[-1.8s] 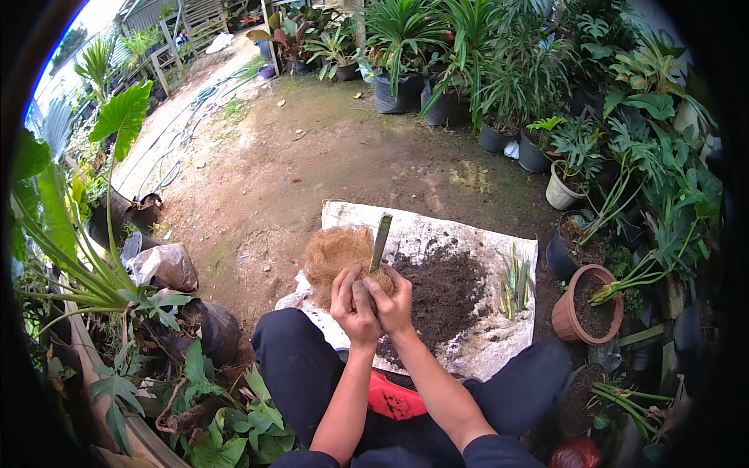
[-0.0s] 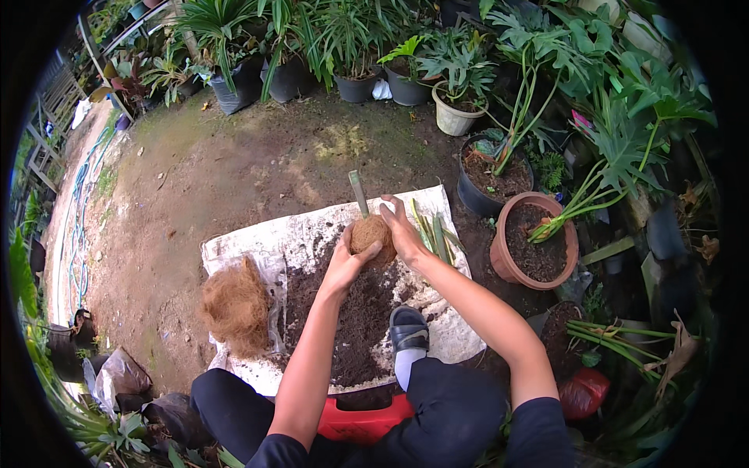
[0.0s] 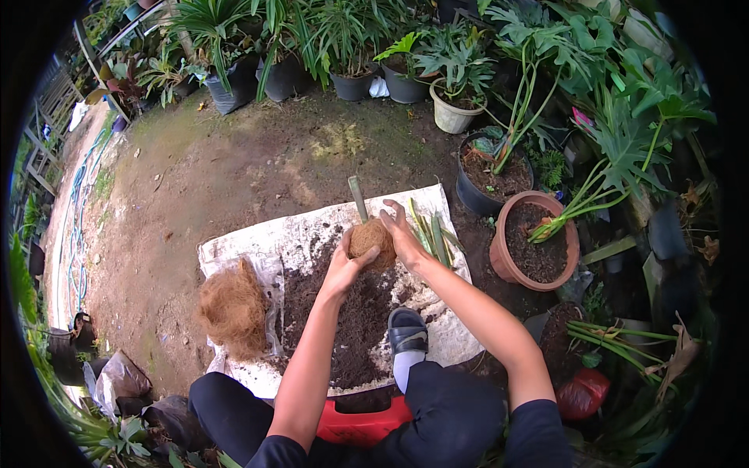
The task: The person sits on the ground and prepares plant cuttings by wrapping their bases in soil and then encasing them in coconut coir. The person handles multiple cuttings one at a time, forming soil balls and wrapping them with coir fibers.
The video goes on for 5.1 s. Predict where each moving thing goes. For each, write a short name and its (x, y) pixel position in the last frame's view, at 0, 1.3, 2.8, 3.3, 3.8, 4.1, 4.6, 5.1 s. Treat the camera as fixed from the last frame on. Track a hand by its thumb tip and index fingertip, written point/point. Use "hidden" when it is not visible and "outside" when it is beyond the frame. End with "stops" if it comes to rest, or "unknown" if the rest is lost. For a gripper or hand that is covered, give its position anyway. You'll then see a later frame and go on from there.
coir-wrapped ball with green cutting: (371, 240) (394, 202) stops
yellow-edged leaf cutting: hidden hidden (353, 264) (274, 293) (259, 311) (270, 309) (233, 294) (241, 292)
left hand: (378, 247)/(360, 225) (392, 212)/(374, 205) (360, 283)/(360, 265) (291, 313)/(292, 298) (277, 324)/(277, 309) (291, 331)/(296, 313) (239, 310)/(238, 294) (255, 314)/(247, 296)
right hand: (381, 209)/(380, 206) (424, 237)/(425, 220) (381, 272)/(366, 296) (301, 339)/(307, 318) (295, 353)/(301, 333) (311, 352)/(316, 335) (352, 285)/(351, 276) (344, 336)/(351, 311)

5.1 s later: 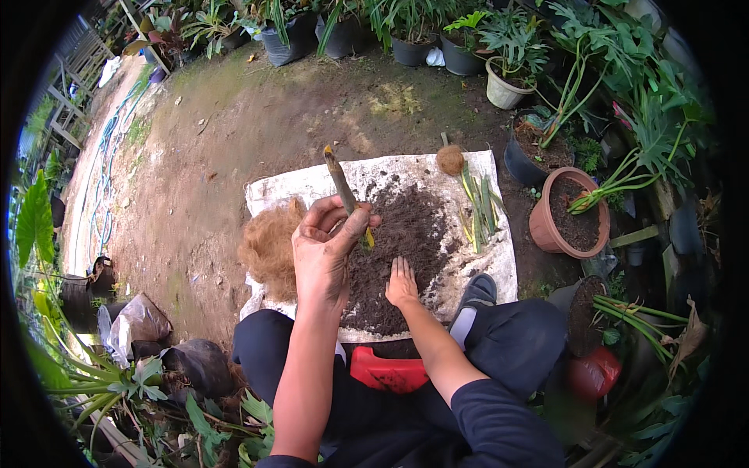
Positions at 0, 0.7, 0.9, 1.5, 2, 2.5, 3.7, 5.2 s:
yellow-edged leaf cutting: (345, 193) (353, 213) (341, 212) (337, 217) (332, 218) (347, 216) (344, 217) (303, 212)
left hand: (361, 213)/(347, 200) (369, 241)/(353, 221) (358, 238)/(342, 220) (354, 242)/(337, 222) (351, 246)/(335, 227) (364, 243)/(347, 222) (359, 243)/(344, 224) (339, 224)/(330, 207)
right hand: (387, 284)/(397, 259) (387, 289)/(384, 278) (381, 263)/(384, 260) (374, 290)/(369, 279) (383, 274)/(391, 270) (383, 266)/(382, 254) (394, 298)/(385, 289) (404, 217)/(386, 215)

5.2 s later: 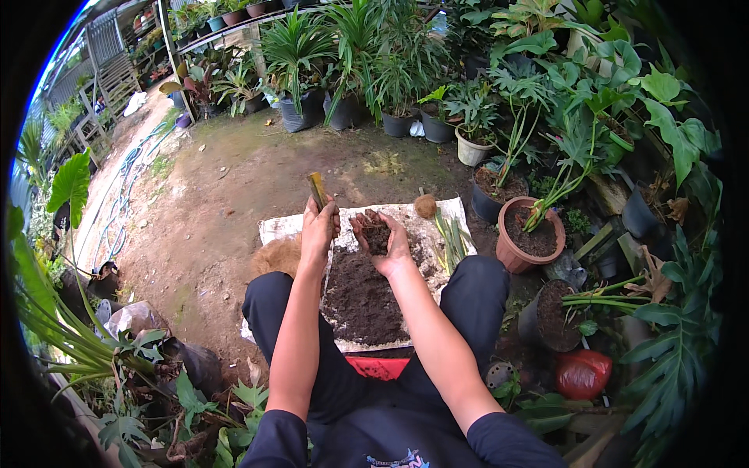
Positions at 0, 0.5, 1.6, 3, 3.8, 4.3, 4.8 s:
yellow-edged leaf cutting: (320, 195) (345, 218) (340, 211) (378, 237) (371, 235) (378, 241) (389, 233)
clump of dark soil: (376, 238) (370, 254) (385, 257) stops
left hand: (340, 202)/(335, 196) (351, 230)/(346, 226) (347, 208)/(350, 202) (385, 250)/(376, 242) (383, 242)/(376, 240) (390, 248)/(381, 249) (399, 268)/(394, 240)
right hand: (380, 213)/(369, 212) (376, 234)/(364, 232) (398, 238)/(382, 238) (396, 240)/(384, 237) (413, 238)/(396, 236) (417, 238)/(400, 247) (397, 239)/(391, 234)

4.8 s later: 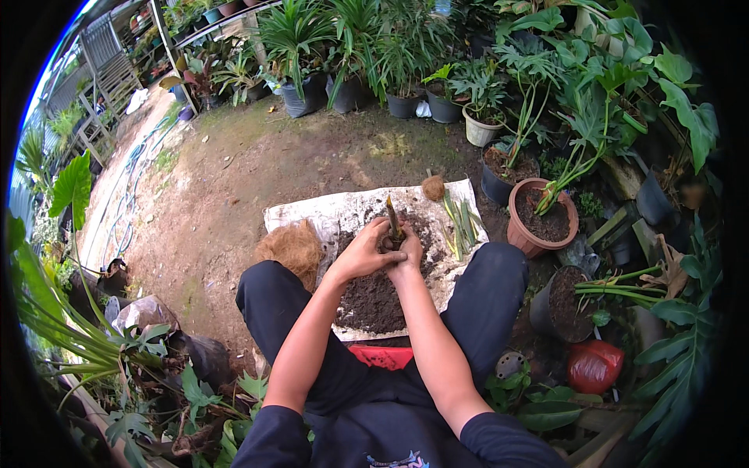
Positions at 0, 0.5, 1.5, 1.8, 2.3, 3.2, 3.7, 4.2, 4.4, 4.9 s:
yellow-edged leaf cutting: (393, 218) (399, 227) (388, 238) (387, 238) (357, 211) (330, 207) (324, 213) (339, 209) (353, 207) (360, 202)
clump of dark soil: (393, 242) (389, 246) hidden hidden (378, 235) (356, 232) (342, 231) (350, 234) (359, 241) (359, 242)
left hand: (403, 255)/(398, 225) (394, 255)/(395, 234) (400, 253)/(397, 241) (398, 248)/(393, 236) (372, 215)/(361, 218) (356, 207)/(340, 206) (333, 205)/(338, 213) (341, 205)/(355, 213) (350, 208)/(364, 218) (333, 202)/(374, 226)
right hand: (402, 223)/(395, 218) (395, 226)/(387, 226) (407, 221)/(394, 230) (408, 219)/(387, 230) (404, 222)/(388, 222) (364, 234)/(360, 235) (391, 223)/(386, 224) (383, 231)/(386, 222) (363, 238)/(359, 226) (359, 240)/(354, 222)

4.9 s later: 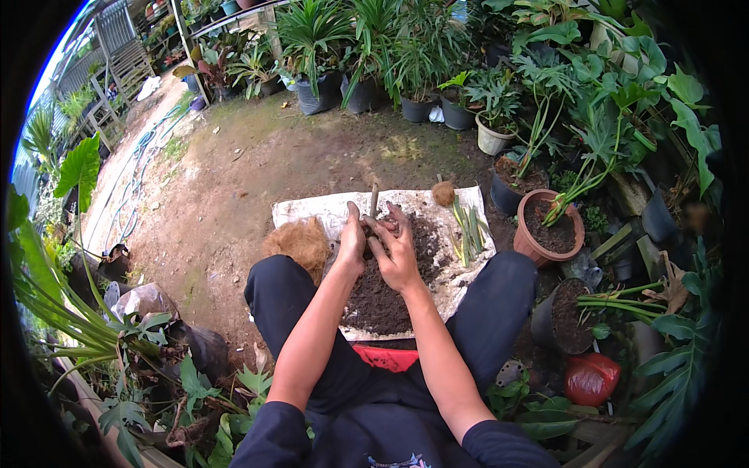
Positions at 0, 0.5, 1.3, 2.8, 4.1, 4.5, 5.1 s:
yellow-edged leaf cutting: (374, 202) (368, 210) (367, 211) (355, 205) (370, 208) (369, 208) (398, 241)
clump of dark soil: (371, 242) (370, 243) (369, 243) hidden hidden (371, 246) (410, 251)
left hand: (348, 201)/(386, 227) (354, 208)/(377, 225) (351, 211)/(378, 226) (342, 201)/(366, 231) (342, 202)/(371, 224) (355, 202)/(374, 224) (405, 255)/(407, 241)
right hand: (372, 241)/(368, 222) (367, 247)/(366, 233) (370, 254)/(368, 231) (369, 249)/(367, 230) (367, 246)/(364, 227) (401, 226)/(380, 228) (433, 228)/(415, 237)

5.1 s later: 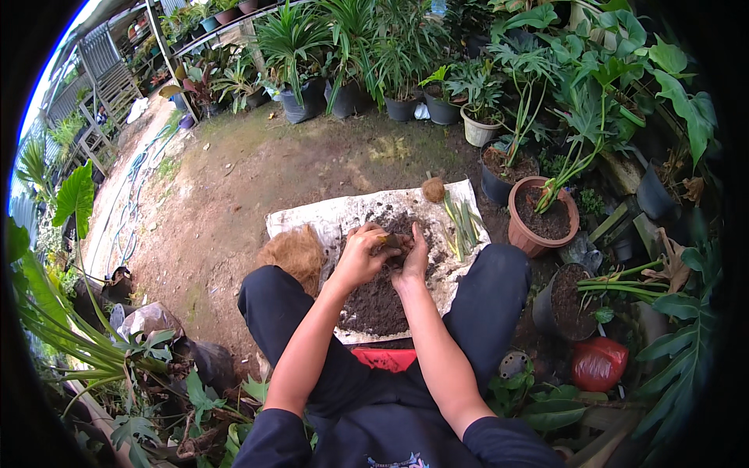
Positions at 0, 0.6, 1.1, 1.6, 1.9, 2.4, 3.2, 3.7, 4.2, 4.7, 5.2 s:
yellow-edged leaf cutting: (385, 242) (367, 227) (376, 233) (381, 222) (376, 229) (388, 228) (337, 214) (340, 214) (338, 214) (340, 222) (336, 221)
clump of dark soil: (398, 250) (393, 240) (393, 245) (393, 250) (389, 252) (386, 263) (366, 257) (353, 253) (351, 252) (343, 258) (342, 259)
left hand: (393, 255)/(394, 241) (387, 233)/(381, 228) (391, 237)/(385, 244) (387, 235)/(381, 229) (381, 233)/(377, 228) (390, 239)/(386, 228) (363, 225)/(360, 228) (351, 231)/(357, 233) (347, 230)/(358, 233) (330, 231)/(352, 239) (326, 231)/(343, 238)
right hand: (419, 226)/(403, 236) (412, 221)/(395, 226) (401, 223)/(386, 248) (407, 220)/(384, 239) (399, 222)/(381, 238) (398, 228)/(378, 235) (406, 323)/(416, 313) (387, 327)/(384, 311) (392, 297)/(396, 288) (374, 321)/(370, 303) (384, 303)/(385, 298)

